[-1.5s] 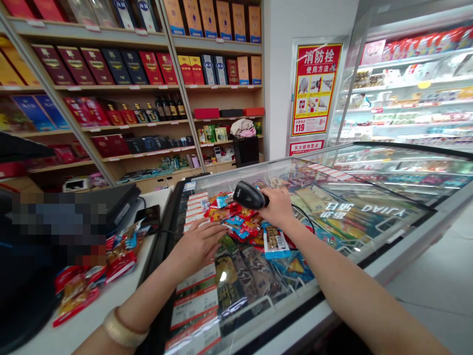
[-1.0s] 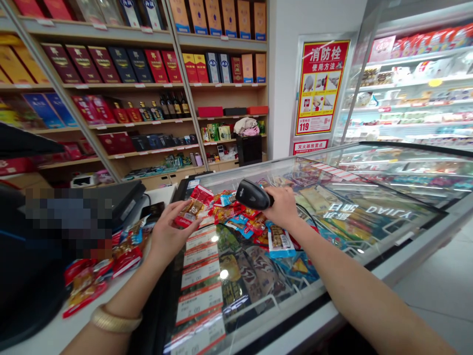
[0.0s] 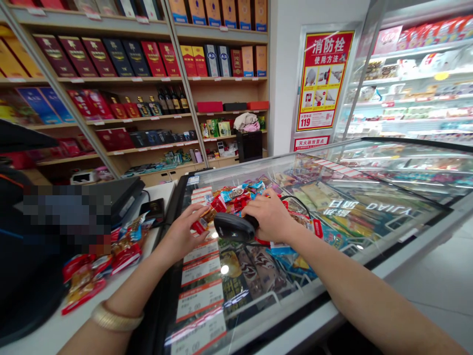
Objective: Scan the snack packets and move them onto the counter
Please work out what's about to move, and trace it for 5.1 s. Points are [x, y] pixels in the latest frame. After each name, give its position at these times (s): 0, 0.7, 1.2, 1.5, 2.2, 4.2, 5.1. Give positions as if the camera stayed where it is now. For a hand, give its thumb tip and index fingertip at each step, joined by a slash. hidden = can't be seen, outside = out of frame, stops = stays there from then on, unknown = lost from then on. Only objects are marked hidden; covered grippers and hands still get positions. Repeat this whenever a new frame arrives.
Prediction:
black barcode scanner: [235, 227] [244, 210] [255, 187] [256, 187] [251, 195] [257, 187] [255, 188]
red snack packet: [208, 215] [107, 234] hidden hidden hidden hidden hidden
blue snack packet: [282, 249] [282, 249] [282, 249] [282, 249] [186, 215] [75, 249] [56, 277]
left hand: [208, 228]/[214, 209] [87, 227]/[81, 229] [194, 219]/[204, 209] [251, 263]/[270, 254] [193, 210]/[197, 200] [94, 236]/[77, 245] [212, 210]/[211, 212]
right hand: [252, 227]/[243, 219] [255, 217]/[249, 208] [263, 198]/[261, 189] [264, 198]/[262, 189] [257, 205]/[256, 196] [263, 197]/[262, 190] [261, 198]/[261, 191]

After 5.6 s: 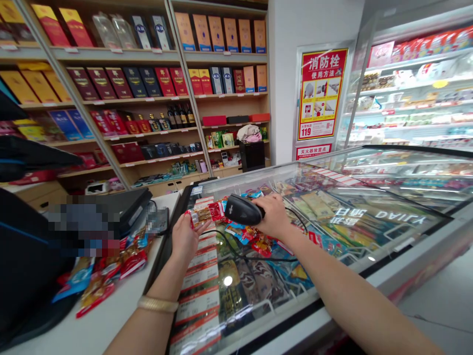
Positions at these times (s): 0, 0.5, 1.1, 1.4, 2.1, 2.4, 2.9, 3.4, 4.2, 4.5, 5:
black barcode scanner: [243, 210] [237, 220] [239, 219] [241, 215] [247, 204] [249, 202] [242, 213] [238, 221] [242, 215] [245, 209] [250, 200]
red snack packet: [206, 214] [205, 213] hidden hidden [112, 259] stops
blue snack packet: hidden hidden hidden hidden [235, 223] [224, 222] [202, 214] [203, 214] [130, 222] [126, 239] [136, 237]
right hand: [251, 219]/[248, 209] [247, 227]/[244, 219] [248, 226]/[244, 217] [249, 223]/[246, 214] [255, 213]/[253, 206] [256, 211]/[255, 204] [250, 222]/[247, 212] [247, 229]/[245, 221] [250, 224]/[247, 216] [253, 219]/[250, 210] [257, 210]/[255, 202]

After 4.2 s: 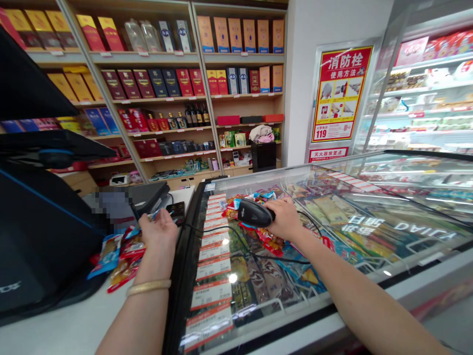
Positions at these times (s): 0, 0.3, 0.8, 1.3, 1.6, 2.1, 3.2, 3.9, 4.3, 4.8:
black barcode scanner: [255, 213] [257, 207] [263, 199] [262, 199] [263, 199] [251, 221] [254, 218] [263, 202] stops
blue snack packet: [153, 211] [149, 226] [162, 225] stops
blue snack packet: hidden [250, 223] [250, 223] [247, 223] [232, 213] [216, 215] [148, 217] [153, 216] stops
red snack packet: hidden hidden hidden hidden hidden hidden hidden [229, 213] [229, 212] [216, 198]
left hand: [145, 213]/[150, 211] [167, 214]/[171, 206] [244, 239]/[251, 236] [245, 229]/[247, 226] [230, 211]/[224, 210] [215, 208]/[211, 204] [151, 214]/[132, 207] [229, 228]/[237, 223] [229, 226]/[239, 217] [222, 210]/[214, 200]
right hand: [262, 222]/[259, 214] [265, 217]/[262, 209] [269, 209]/[268, 201] [269, 210]/[268, 201] [269, 210]/[268, 201] [262, 228]/[256, 219] [261, 226]/[259, 217] [269, 211]/[268, 203] stops

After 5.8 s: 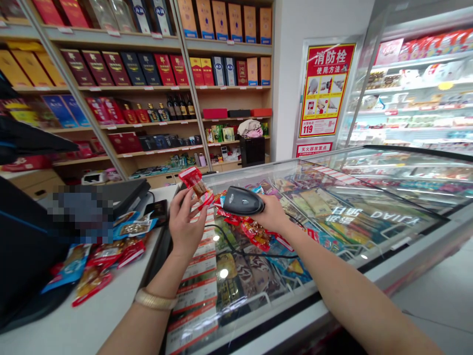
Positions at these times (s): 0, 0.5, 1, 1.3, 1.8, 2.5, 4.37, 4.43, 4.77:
black barcode scanner: [242, 201] [244, 201] [246, 200] [253, 189] [252, 190] [248, 196] [245, 202] [246, 200] [250, 194]
red snack packet: [197, 186] [154, 187] [91, 255] hidden hidden hidden hidden hidden hidden
red snack packet: hidden hidden hidden [238, 212] [238, 212] [199, 197] [128, 264] stops
left hand: [205, 206]/[195, 189] [169, 199]/[147, 189] unknown
right hand: [243, 214]/[243, 206] [247, 213]/[247, 209] [248, 211]/[247, 206] [254, 202]/[254, 195] [255, 202]/[255, 198] [251, 207]/[252, 200] [248, 213]/[249, 203] [250, 211]/[250, 202] [252, 206]/[254, 196]

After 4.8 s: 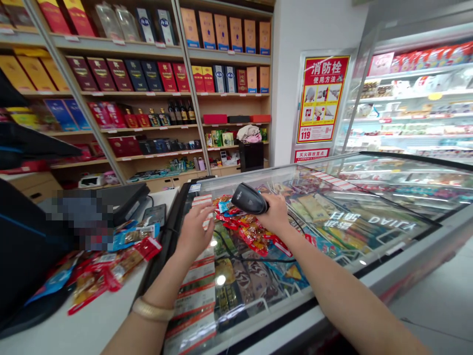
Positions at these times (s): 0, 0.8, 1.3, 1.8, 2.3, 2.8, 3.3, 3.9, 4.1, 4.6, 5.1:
black barcode scanner: [249, 199] [249, 197] [239, 211] [239, 212] [239, 212] [242, 209] [247, 201] [246, 203] [247, 200] [242, 207] [237, 215]
red snack packet: hidden [212, 210] [209, 207] [208, 207] [207, 208] [115, 209] [84, 257] stops
red snack packet: hidden hidden hidden hidden hidden hidden [230, 221] [230, 221] [222, 218] [198, 211] [196, 212]
left hand: [211, 218]/[218, 209] [215, 215]/[210, 201] [206, 214]/[201, 196] [207, 214]/[203, 196] [207, 214]/[204, 197] [121, 210]/[97, 205] [161, 212]/[149, 194] [226, 239]/[234, 229] [222, 230]/[225, 218] [204, 213]/[185, 201] [202, 213]/[180, 205]
right hand: [251, 211]/[253, 202] [253, 209]/[253, 200] [246, 222]/[244, 213] [244, 223]/[242, 214] [246, 223]/[244, 214] [246, 221]/[245, 212] [252, 211]/[252, 206] [252, 214]/[250, 206] [253, 211]/[252, 204] [249, 218]/[246, 207] [245, 225]/[242, 217]

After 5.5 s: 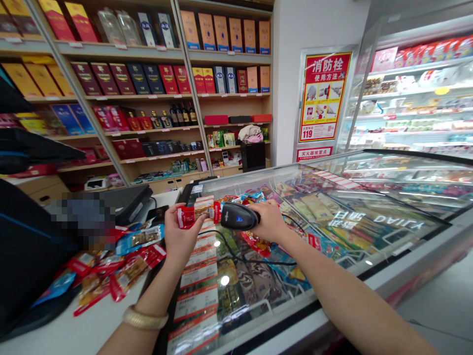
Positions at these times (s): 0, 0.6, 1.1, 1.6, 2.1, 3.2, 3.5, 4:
black barcode scanner: [239, 216] [243, 211] [249, 202] [250, 201] [251, 199] [242, 211] stops
red snack packet: [199, 213] [103, 217] [99, 256] hidden hidden hidden hidden hidden
red snack packet: hidden hidden [224, 208] [224, 208] [215, 209] [207, 201] [207, 201] [182, 196]
left hand: [204, 215]/[184, 206] [105, 213]/[108, 217] [138, 217]/[146, 208] [225, 230]/[238, 220] [222, 215]/[214, 203] [219, 214]/[204, 190] [217, 212]/[204, 191] [182, 204]/[179, 191]
right hand: [247, 226]/[245, 218] [249, 222]/[248, 213] [255, 213]/[253, 205] [255, 212]/[254, 203] [255, 211]/[255, 202] [249, 222]/[247, 214] [250, 221]/[248, 213] [253, 220]/[249, 213]

